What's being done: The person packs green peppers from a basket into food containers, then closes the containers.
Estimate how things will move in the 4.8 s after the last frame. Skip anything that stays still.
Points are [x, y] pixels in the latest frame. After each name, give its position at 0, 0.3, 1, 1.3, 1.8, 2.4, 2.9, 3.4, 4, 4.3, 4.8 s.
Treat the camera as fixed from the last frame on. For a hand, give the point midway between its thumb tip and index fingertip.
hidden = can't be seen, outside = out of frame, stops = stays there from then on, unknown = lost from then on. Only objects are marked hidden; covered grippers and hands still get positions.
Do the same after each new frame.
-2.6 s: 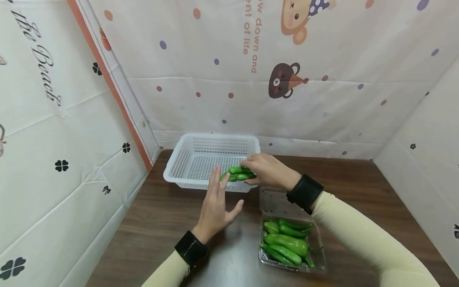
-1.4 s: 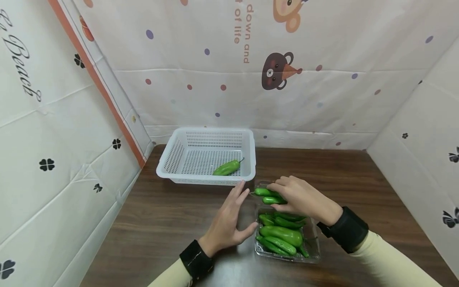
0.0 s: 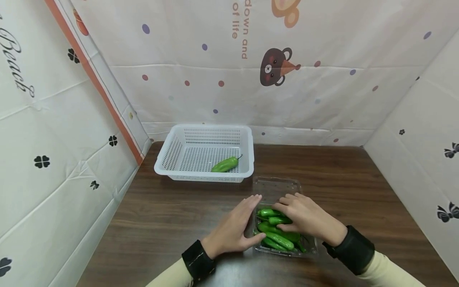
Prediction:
left hand: [265, 218] [267, 223] [266, 226] [266, 227] [267, 227] [266, 227] [250, 202] [219, 178] [205, 166] [205, 168] [206, 175]
right hand: [278, 221] [277, 223] [280, 223] [280, 223] [280, 222] [278, 220] [263, 185] [243, 162] [226, 157] [226, 157] [223, 163]

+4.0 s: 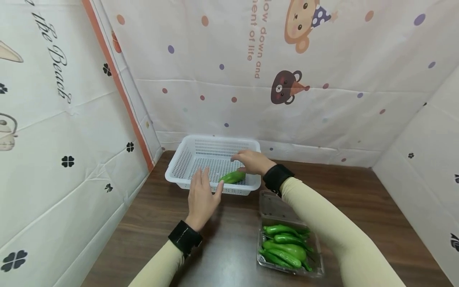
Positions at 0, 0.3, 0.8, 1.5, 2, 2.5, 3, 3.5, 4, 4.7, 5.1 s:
plump light green pepper: [234, 177] [234, 177] [234, 177] [227, 179] [226, 179] [224, 178] [226, 171] [231, 164] [244, 167] [264, 180] [276, 200]
left hand: [215, 175] [214, 177] [214, 183] [214, 186] [213, 186] [213, 184] [214, 178] [224, 175] [236, 176] [254, 190] [263, 200]
right hand: [235, 168] [234, 168] [231, 174] [231, 180] [231, 181] [231, 179] [229, 171] [233, 164] [246, 167] [266, 182] [280, 200]

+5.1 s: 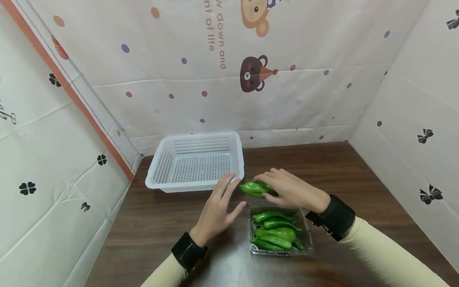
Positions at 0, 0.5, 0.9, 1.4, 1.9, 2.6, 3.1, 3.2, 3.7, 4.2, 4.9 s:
plump light green pepper: [257, 189] [267, 207] [271, 217] [270, 221] [271, 226] [275, 223] stops
left hand: [243, 192] [249, 197] [252, 198] [265, 219] [266, 223] [251, 202] [251, 200] [252, 201] [252, 201] [251, 198] [245, 194]
right hand: [260, 189] [270, 208] [274, 220] [276, 225] [276, 230] [293, 202] [302, 195] [302, 196] stops

